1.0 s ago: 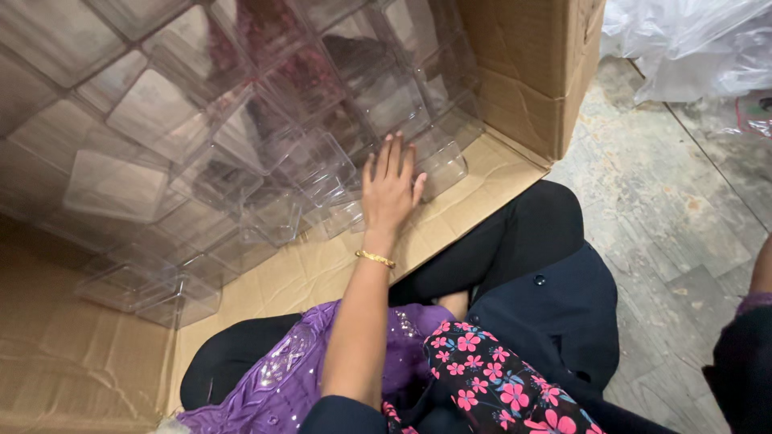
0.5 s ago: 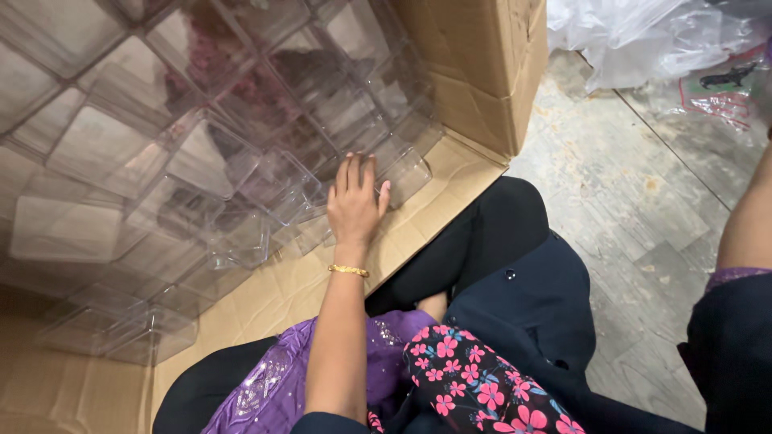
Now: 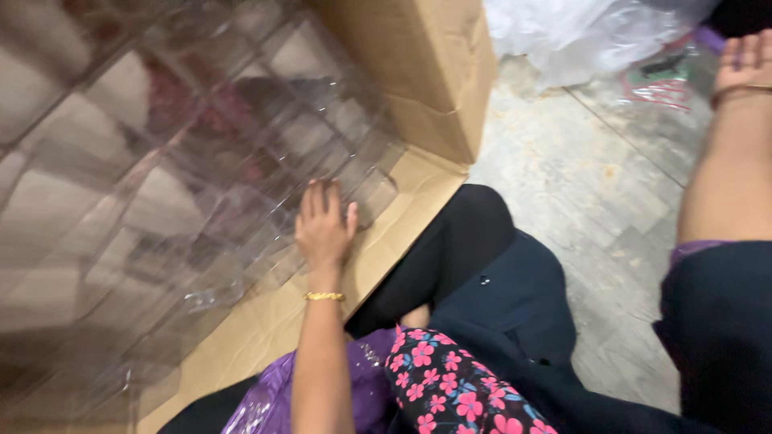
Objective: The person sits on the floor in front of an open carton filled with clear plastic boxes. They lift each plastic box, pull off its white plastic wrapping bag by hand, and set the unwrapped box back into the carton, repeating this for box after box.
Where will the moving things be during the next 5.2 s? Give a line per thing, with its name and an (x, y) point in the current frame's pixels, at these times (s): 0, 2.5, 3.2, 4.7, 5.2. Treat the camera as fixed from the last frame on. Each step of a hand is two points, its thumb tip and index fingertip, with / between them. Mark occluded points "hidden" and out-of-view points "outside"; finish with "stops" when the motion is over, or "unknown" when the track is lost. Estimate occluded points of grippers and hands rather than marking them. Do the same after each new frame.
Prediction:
bunch of white plastic bags: hidden hidden (380, 292) (383, 302) (424, 278)
left hand: (353, 205)/(334, 180) (356, 207)/(339, 178) (375, 275)/(378, 246) (353, 289)/(355, 285) (386, 271)/(384, 277)

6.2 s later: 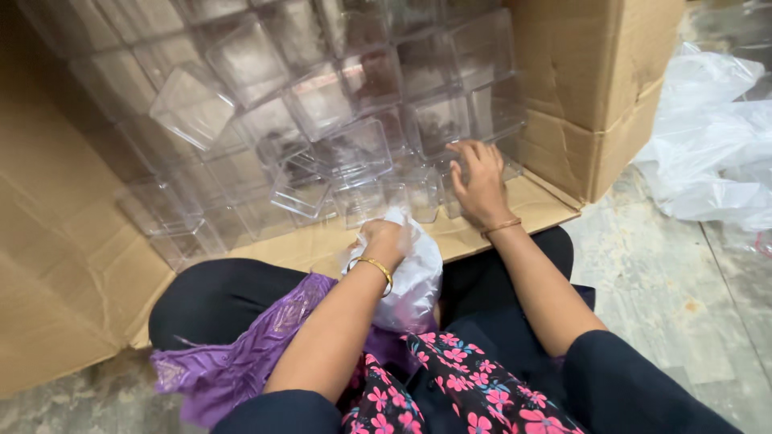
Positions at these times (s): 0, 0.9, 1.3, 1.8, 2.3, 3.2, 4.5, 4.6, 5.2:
bunch of white plastic bags: (408, 275) (404, 232) (402, 249) (407, 250) (410, 266) (415, 278) (390, 300) (407, 289) (322, 272)
thin translucent plastic bag: hidden hidden hidden hidden hidden (462, 207) (465, 343) (603, 278) hidden
clear plastic box: (470, 183) hidden hidden hidden hidden hidden (473, 346) (592, 281) hidden
left hand: (400, 237)/(396, 236) (392, 179)/(394, 176) (415, 188)/(408, 164) (410, 175)/(399, 169) (417, 200)/(421, 206) (447, 202)/(435, 188) (459, 237)/(459, 230) (413, 209)/(422, 211) (350, 206)/(339, 201)
right hand: (453, 166)/(450, 147) (434, 213)/(430, 193) (417, 194)/(423, 186) (452, 186)/(447, 182) (464, 195)/(455, 191) (505, 184)/(482, 161) (502, 287)/(490, 295) (669, 274)/(649, 268) (542, 208)/(540, 194)

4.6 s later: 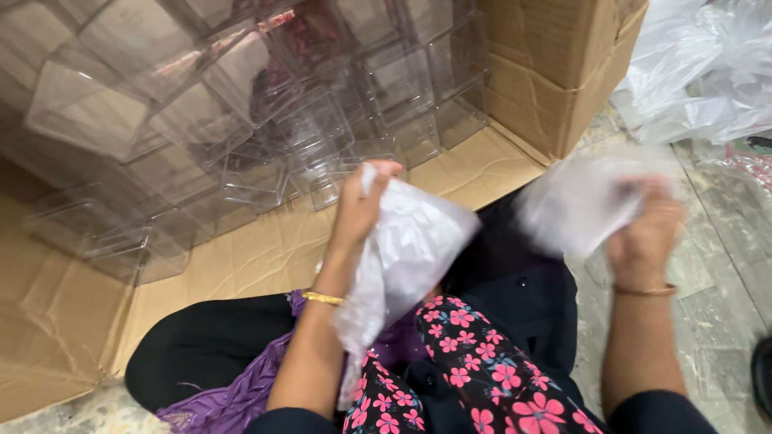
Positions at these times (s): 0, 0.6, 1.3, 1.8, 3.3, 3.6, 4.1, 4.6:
bunch of white plastic bags: (401, 253) (309, 255) (365, 255) (314, 270) (341, 280) (353, 283) (362, 292) (374, 286)
clear plastic box: hidden hidden (334, 119) (345, 115) (383, 183) (399, 189) (403, 196) (412, 193)
left hand: (392, 170)/(400, 170) (323, 180)/(310, 176) (359, 164)/(357, 162) (325, 197)/(310, 194) (328, 179)/(360, 145) (358, 182)/(376, 156) (373, 190)/(388, 164) (387, 186)/(387, 159)
right hand: (647, 187)/(628, 185) (525, 145)/(521, 131) (390, 181)/(389, 172) (368, 104)/(367, 87) (421, 196)/(404, 156) (410, 227)/(404, 144) (410, 242)/(395, 149) (422, 233)/(429, 141)

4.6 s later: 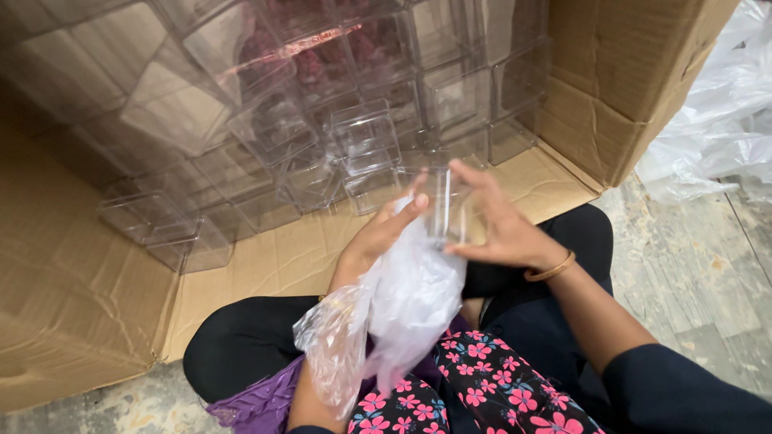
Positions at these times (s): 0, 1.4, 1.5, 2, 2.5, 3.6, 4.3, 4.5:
bunch of white plastic bags: (401, 295) (438, 269) (441, 256) (461, 282) (421, 266) (438, 260) (402, 270) (405, 270)
thin translucent plastic bag: hidden (504, 201) (486, 180) (534, 190) (526, 312) (701, 158) stops
clear plastic box: (446, 207) hidden hidden (531, 185) (520, 320) hidden hidden hidden
left hand: (421, 199)/(420, 173) (455, 191)/(444, 188) (449, 183)/(437, 171) (484, 212)/(485, 207) (523, 214)/(522, 205) (434, 193)/(430, 196) (368, 188)/(373, 203) (383, 200)/(378, 207)
right hand: (453, 246)/(468, 159) (537, 157)/(530, 156) (517, 145)/(510, 137) (571, 211)/(562, 200) (567, 254)/(529, 258) (473, 189)/(465, 182) (435, 214)/(428, 214) (485, 189)/(473, 199)

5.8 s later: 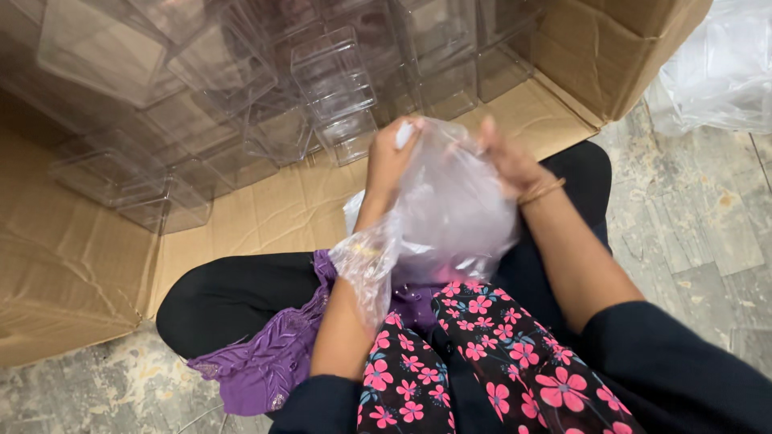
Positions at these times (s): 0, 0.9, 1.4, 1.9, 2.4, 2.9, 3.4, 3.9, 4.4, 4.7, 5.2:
bunch of white plastic bags: (408, 223) (424, 212) (427, 204) (426, 205) (422, 213) (418, 177) (419, 148) (355, 209) (348, 225) (359, 222) (352, 220)
clear plastic box: hidden hidden hidden hidden hidden hidden hidden (505, 7) outside outside outside
left hand: (426, 139)/(420, 125) (408, 113)/(425, 119) (399, 101)/(430, 105) (413, 126)/(421, 119) (421, 133)/(415, 141) (405, 87)/(392, 89) (389, 40)/(385, 18) (361, 140)/(365, 128) (390, 158)/(388, 156) (402, 153)/(394, 146) (384, 140)/(375, 131)
right hand: (479, 131)/(450, 147) outside (453, 142)/(447, 121) (447, 138)/(444, 132) (461, 125)/(449, 123) (502, 49)/(500, 42) (487, 53)/(478, 30) (490, 34)/outside (461, 41)/outside (422, 148)/(475, 84) outside

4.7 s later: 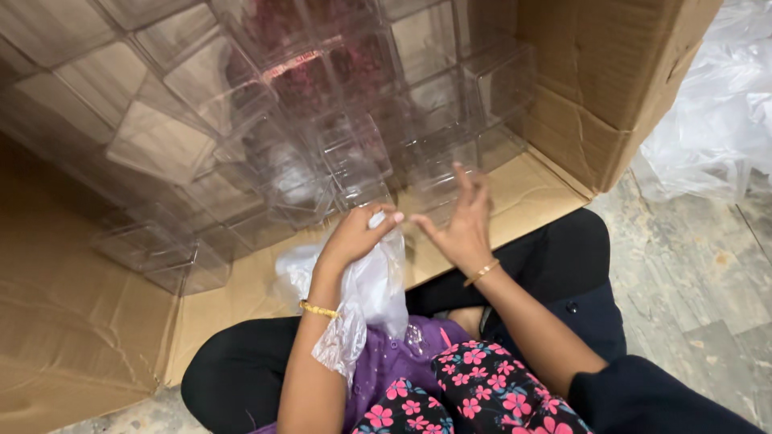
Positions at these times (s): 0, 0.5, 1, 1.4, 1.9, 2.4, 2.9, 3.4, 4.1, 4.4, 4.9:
bunch of white plastic bags: (359, 283) (353, 281) (367, 278) (376, 281) (375, 288) (377, 292) (378, 303) (401, 285) (407, 256) (399, 248) (415, 289)
thin translucent plastic bag: hidden hidden hidden hidden hidden hidden hidden hidden (492, 227) (494, 143) (488, 193)
clear plastic box: hidden hidden (377, 197) (406, 216) (413, 212) (415, 222) (412, 228) (474, 174) hidden hidden hidden
left hand: (398, 219)/(392, 212) (383, 209)/(374, 199) (347, 190)/(379, 188) (364, 185)/(399, 205) (380, 190)/(402, 203) (386, 195)/(406, 206) (394, 197)/(412, 212) (409, 206)/(417, 206) (436, 203)/(424, 189) (442, 186)/(442, 166) (438, 211)/(438, 212)
right hand: (417, 215)/(461, 163) (462, 84)/(454, 70) (458, 173)/(452, 153) (427, 219)/(434, 191) (414, 258)/(407, 165) (417, 270)/(408, 180) (416, 274)/(412, 186) (459, 182)/(522, 130) (509, 171)/(505, 171) (499, 165)/(505, 148) (509, 212)/(510, 206)

